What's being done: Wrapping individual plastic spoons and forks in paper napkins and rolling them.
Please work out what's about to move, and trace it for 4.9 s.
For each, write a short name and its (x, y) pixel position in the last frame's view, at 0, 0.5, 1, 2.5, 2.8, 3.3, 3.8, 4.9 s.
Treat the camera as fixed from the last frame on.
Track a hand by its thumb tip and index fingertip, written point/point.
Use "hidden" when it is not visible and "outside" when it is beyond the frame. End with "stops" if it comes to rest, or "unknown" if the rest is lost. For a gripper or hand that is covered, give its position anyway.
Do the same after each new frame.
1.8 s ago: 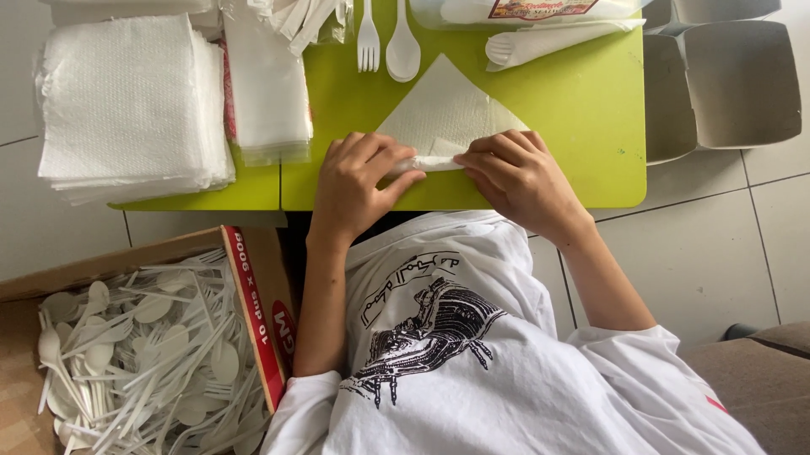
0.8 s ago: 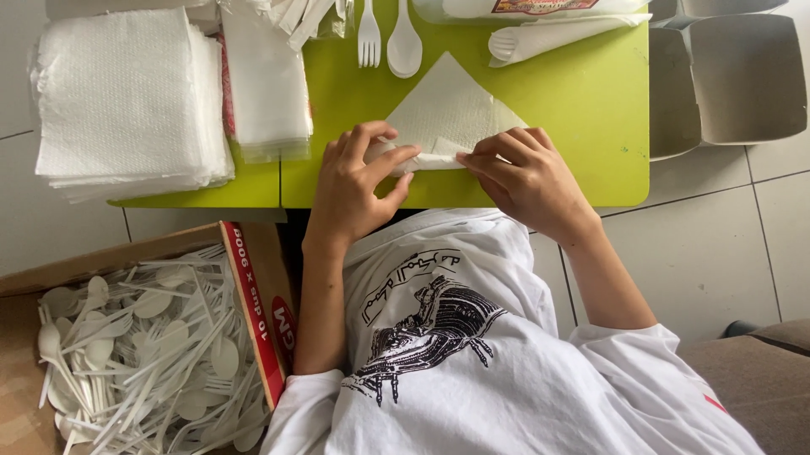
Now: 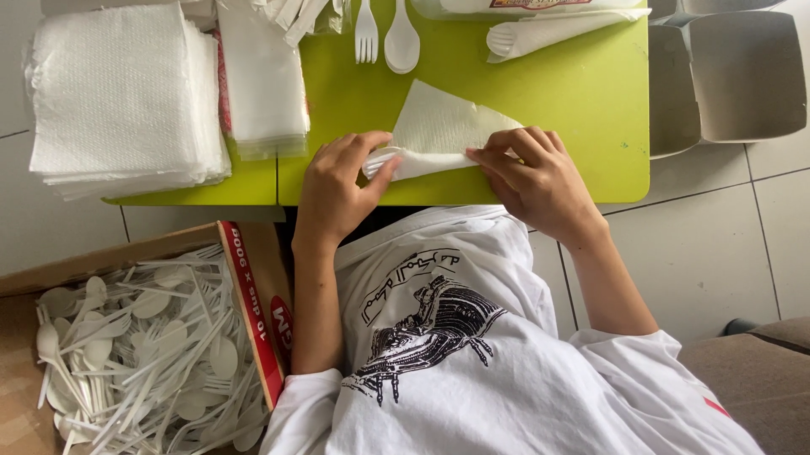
napkin-wrapped cutlery roll: (438, 147) (436, 149) (431, 153) (428, 156) (427, 159) (422, 158) (424, 156) (413, 178)
left hand: (401, 160)/(392, 139) (388, 177)/(378, 151) (349, 167)/(365, 134) (365, 182)/(366, 155) (364, 174)/(362, 160) (364, 190)/(366, 140) (370, 169)/(377, 154) (351, 177)/(345, 166)
right hand: (480, 166)/(473, 159) (490, 161)/(480, 158) (499, 160)/(482, 151) (505, 145)/(493, 147) (504, 149)/(496, 150) (504, 148)/(493, 143) (499, 142)/(491, 140) (494, 170)/(490, 168)

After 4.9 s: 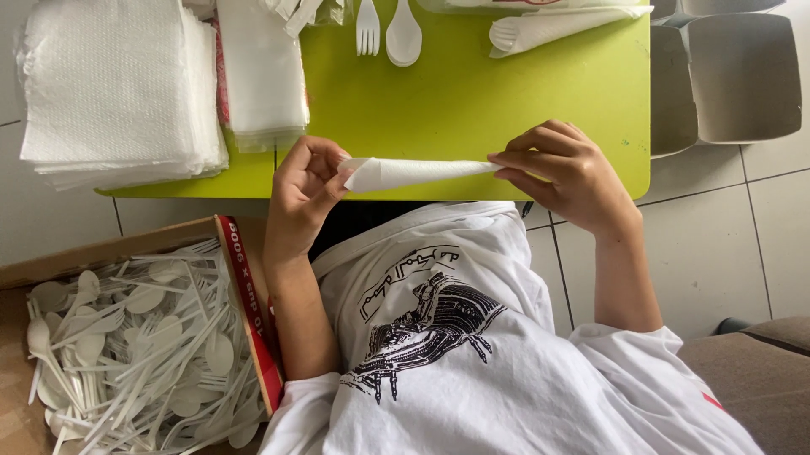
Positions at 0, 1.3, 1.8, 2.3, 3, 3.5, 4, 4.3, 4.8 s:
napkin-wrapped cutlery roll: (415, 172) (538, 115) (550, 78) (554, 65) (561, 42) stops
left hand: (351, 171)/(346, 159) (479, 141)/(489, 129) (505, 145)/(504, 106) (509, 139)/(505, 92) (489, 145)/(484, 95) (100, 208)/(26, 196) unknown
right hand: (496, 166)/(492, 163) (624, 98)/(619, 89) (634, 76)/(628, 47) (638, 58)/(635, 31) (663, 59)/(658, 31) (501, 50)/(481, 26) (107, 344)/(79, 360) (137, 325)/(97, 330) (219, 107)/(198, 13)

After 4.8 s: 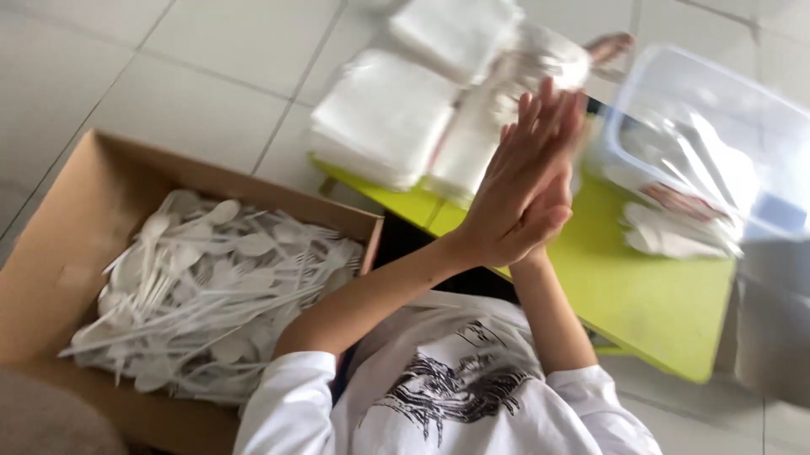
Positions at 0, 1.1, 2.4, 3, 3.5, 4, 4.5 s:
white plastic spoon: (614, 177) (614, 177) (611, 139) (644, 226) (578, 211) (580, 203) (582, 214)
white plastic fork: (593, 159) (593, 159) (598, 119) (698, 236) (613, 226) (627, 209) (613, 207)
left hand: (568, 214)/(574, 122) (560, 170)/(570, 163) (561, 159)/(566, 153) (622, 247)/(630, 243) (584, 209)/(592, 198) (568, 194)/(575, 178) (589, 175)/(609, 182)
right hand: (513, 161)/(540, 112) (580, 182)/(576, 172) (589, 174)/(583, 164) (631, 229)/(645, 212) (587, 242)/(587, 226) (592, 232)/(596, 201) (566, 238)/(586, 211)

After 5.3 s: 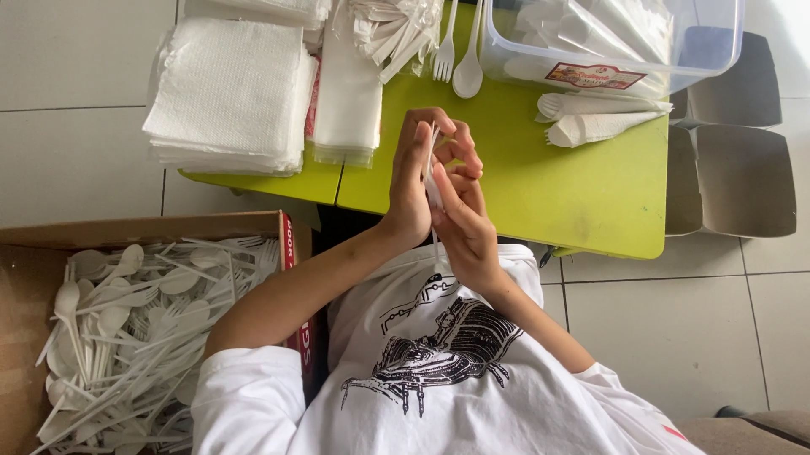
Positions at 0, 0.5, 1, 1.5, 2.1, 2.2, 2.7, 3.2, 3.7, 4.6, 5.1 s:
white plastic spoon: (432, 183) (428, 178) (425, 184) (429, 172) (361, 221) (349, 239) (353, 238) (493, 159) (680, 162) (643, 159) (512, 216)
white plastic fork: (435, 187) (430, 178) (429, 176) (432, 162) (362, 215) (348, 234) (353, 231) (500, 155) (684, 165) (649, 162) (514, 217)
white paper napkin: (225, 83) (225, 83) (225, 83) (225, 83) (225, 83) (228, 104) (224, 102) (379, 154) (459, 187) (470, 166) (480, 166)
left hand: (415, 129)/(449, 122) (417, 132)/(445, 117) (423, 125)/(454, 119) (158, 136)/(157, 97) (126, 146)/(130, 134) (133, 144)/(134, 137) (118, 124)/(117, 129) (323, 18)/outside (454, 101)/(449, 74) (459, 207)/(448, 176) (487, 213)/(483, 208)
right hand: (431, 211)/(436, 169) (430, 213)/(434, 177) (433, 206)/(422, 197) (437, 196)/(421, 196) (376, 239)/(360, 244) (365, 254)/(351, 259) (366, 252)/(354, 258) (467, 211)/(461, 173) (657, 196)/(650, 143) (611, 193)/(629, 156) (500, 218)/(489, 199)

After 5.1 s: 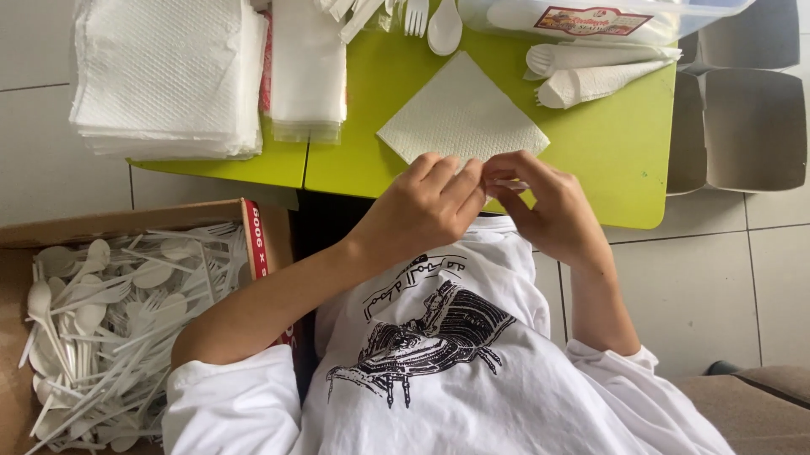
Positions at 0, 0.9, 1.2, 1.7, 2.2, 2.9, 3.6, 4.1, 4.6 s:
white plastic spoon: (504, 186) (469, 171) (472, 173) (470, 175) (470, 174) (466, 182) (448, 186) hidden hidden
white plastic fork: (506, 187) (473, 171) (475, 173) (474, 175) (474, 174) (470, 182) (451, 186) hidden hidden
left hand: (476, 184)/(472, 178) (447, 170)/(455, 173) (445, 172)/(456, 174) (448, 170)/(451, 178) (448, 170)/(451, 178) (417, 194)/(444, 182) (411, 190)/(428, 181) (412, 179)/(447, 176) (410, 188)/(442, 183)
right hand: (492, 188)/(478, 168) (524, 178)/(516, 173) (532, 177)/(519, 173) (539, 179)/(521, 174) (538, 180)/(520, 174) (545, 203)/(518, 183) (473, 216)/(469, 207) (474, 164)/(472, 150) (477, 191)/(471, 178)

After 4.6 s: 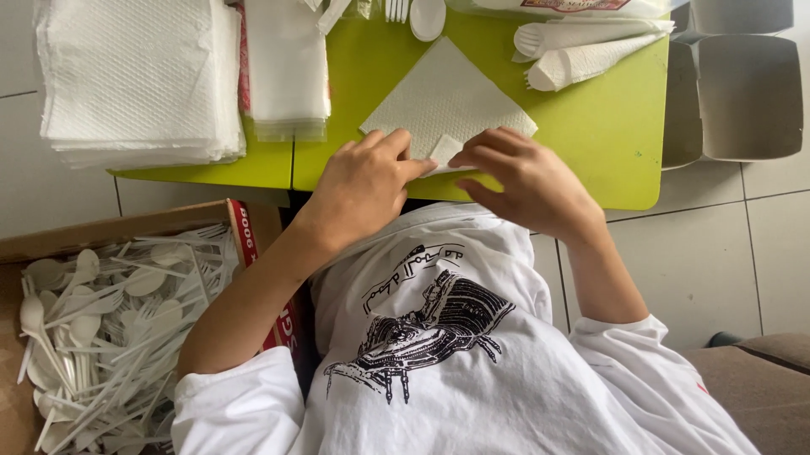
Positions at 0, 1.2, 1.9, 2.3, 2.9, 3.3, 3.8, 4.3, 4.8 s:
white paper napkin: (447, 114) (447, 126) (444, 116) (440, 122) (439, 126) (437, 132) (438, 125) stops
left hand: (396, 180)/(428, 172) (389, 170)/(391, 161) (399, 147)/(404, 126) (394, 138)/(393, 121) (385, 150)/(388, 134) (381, 128)/(386, 121) (364, 144)/(385, 104) (363, 120)/(373, 110) (347, 115)/(372, 110)
right hand: (462, 179)/(456, 166) (469, 169)/(458, 165) (486, 158)/(462, 144) (484, 154)/(473, 149) (493, 150)/(481, 146) (497, 149)/(486, 147) (502, 145)/(489, 138) (503, 142)/(495, 139) (502, 143)/(500, 141)

